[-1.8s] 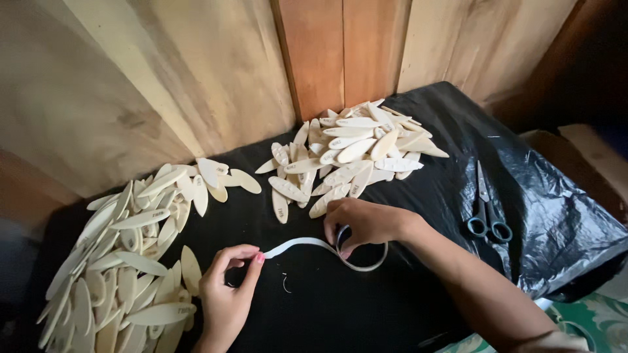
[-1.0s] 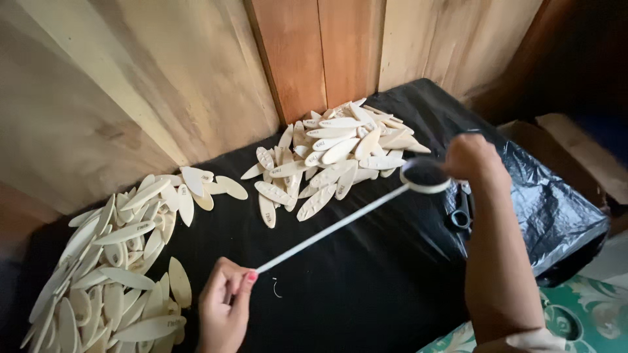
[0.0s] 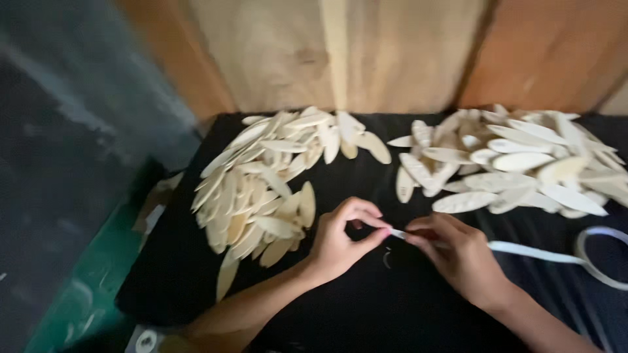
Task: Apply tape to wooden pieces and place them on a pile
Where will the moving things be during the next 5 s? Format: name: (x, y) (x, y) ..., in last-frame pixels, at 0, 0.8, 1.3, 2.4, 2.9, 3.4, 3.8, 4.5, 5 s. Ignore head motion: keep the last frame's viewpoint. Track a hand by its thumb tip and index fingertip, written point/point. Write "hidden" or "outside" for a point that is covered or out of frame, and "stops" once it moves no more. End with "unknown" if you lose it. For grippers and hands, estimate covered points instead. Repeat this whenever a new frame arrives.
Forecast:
roll of white tape: (606, 258) (575, 251) (600, 246) (584, 238) stops
oval wooden piece: (276, 182) (295, 175) (382, 223) (399, 239) (398, 239) (398, 238) (398, 238) (397, 237) (389, 225)
left hand: (388, 231)/(377, 217) (300, 179)/(299, 172) (380, 243)/(384, 216) (394, 263)/(406, 242) (392, 263)/(403, 239) (394, 269)/(404, 240) (393, 268)/(401, 239) (395, 269)/(402, 240) (385, 246)/(395, 230)
right hand: (409, 242)/(410, 233) (413, 232)/(413, 232) (415, 226)/(414, 224) (404, 254)/(399, 251) (401, 254)/(398, 253) (403, 256)/(400, 254) (401, 257)/(402, 254) (395, 256)/(402, 255) (405, 245)/(405, 237)

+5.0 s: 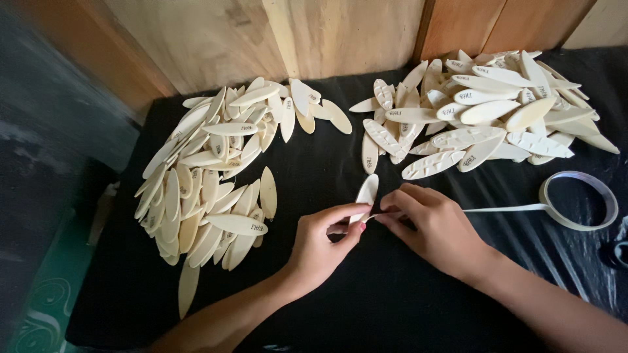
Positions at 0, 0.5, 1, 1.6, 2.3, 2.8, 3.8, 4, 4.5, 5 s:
roll of white tape: (579, 201) (576, 201) (575, 201) (573, 200) (565, 203) (560, 204) (545, 206) (542, 206) stops
oval wooden piece: (364, 201) (373, 207) (374, 208) (367, 215) (366, 218) (367, 221) (357, 216) (359, 216) stops
right hand: (384, 220)/(382, 212) (385, 214)/(388, 211) (384, 218)/(392, 212) (375, 226)/(379, 213) (389, 208)/(391, 206) (387, 214)/(389, 210) (383, 224)/(381, 215) stops

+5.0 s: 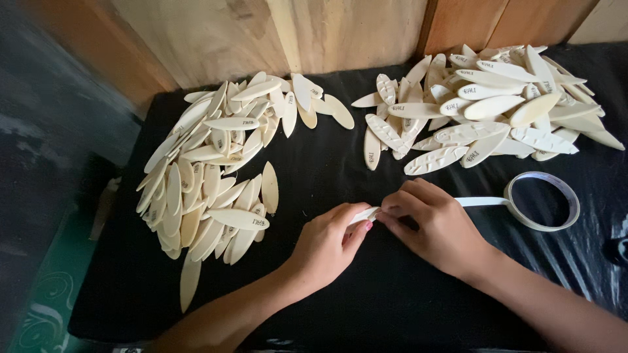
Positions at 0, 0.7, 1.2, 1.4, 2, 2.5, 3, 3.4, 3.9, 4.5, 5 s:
roll of white tape: (542, 202) (538, 202) (533, 205) (519, 209) (513, 214) stops
oval wooden piece: (360, 217) (351, 225) (351, 239) (347, 240) (326, 196) (330, 205) (343, 196) (348, 174) (380, 198) (382, 201) (380, 204)
left hand: (370, 223)/(369, 208) (373, 220)/(366, 220) (374, 242)/(365, 242) (373, 244)/(368, 247) (340, 187)/(346, 184) (336, 186)/(346, 181) (333, 189)/(330, 178) (347, 199)/(343, 183) (368, 222)/(378, 203) (376, 227)/(387, 201) (373, 233)/(383, 202)
right hand: (386, 218)/(384, 211) (385, 229)/(379, 221) (385, 246)/(380, 244) (383, 244)/(376, 244) (387, 229)/(383, 222) (389, 203)/(385, 195) (390, 201)/(386, 188) (398, 195)/(396, 193) (381, 220)/(378, 210) (387, 229)/(386, 212) (387, 232)/(383, 214)

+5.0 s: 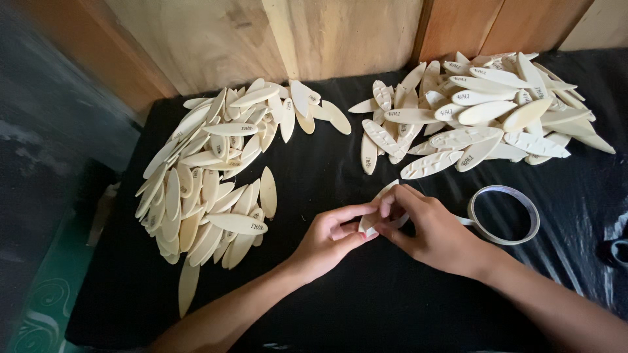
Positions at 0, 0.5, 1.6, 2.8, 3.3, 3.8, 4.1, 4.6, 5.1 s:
roll of white tape: (503, 215) (505, 215) (504, 214) (503, 214) (498, 214) (497, 214) (496, 214) (496, 214) (486, 213)
oval wooden piece: (378, 208) (379, 208) (369, 197) (374, 210) (371, 206) (370, 212) (371, 213) (370, 214) (358, 218)
left hand: (370, 236)/(381, 206) (367, 238)/(378, 207) (367, 228)/(371, 203) (378, 239)/(374, 206) (363, 224)/(370, 204) (365, 229)/(371, 207) stops
right hand: (384, 235)/(381, 217) (383, 234)/(381, 219) (383, 224)/(382, 217) (373, 225)/(377, 219) (384, 218)/(382, 211) (385, 214)/(380, 209) (385, 214)/(381, 208) (383, 215)/(379, 209) (373, 234)/(369, 214)

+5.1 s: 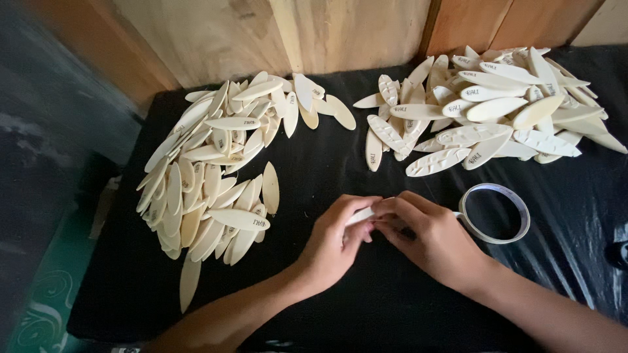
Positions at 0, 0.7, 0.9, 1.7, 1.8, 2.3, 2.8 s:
roll of white tape: (495, 213) (479, 210) (478, 211) (476, 211) (475, 213) (472, 214) (465, 214)
oval wooden piece: (362, 215) (365, 216) (364, 216) (359, 223) (355, 225) (353, 231) (348, 225)
left hand: (371, 228)/(378, 199) (369, 223)/(377, 204) (370, 226)/(377, 207) (371, 230)/(376, 213) (374, 231)/(374, 213) (376, 229)/(374, 222) (374, 225)/(372, 223)
right hand: (378, 231)/(374, 211) (390, 215)/(387, 203) (390, 214)/(386, 205) (388, 217)/(386, 211) (385, 220)/(382, 213) (389, 235)/(382, 227) (382, 225)/(380, 228)

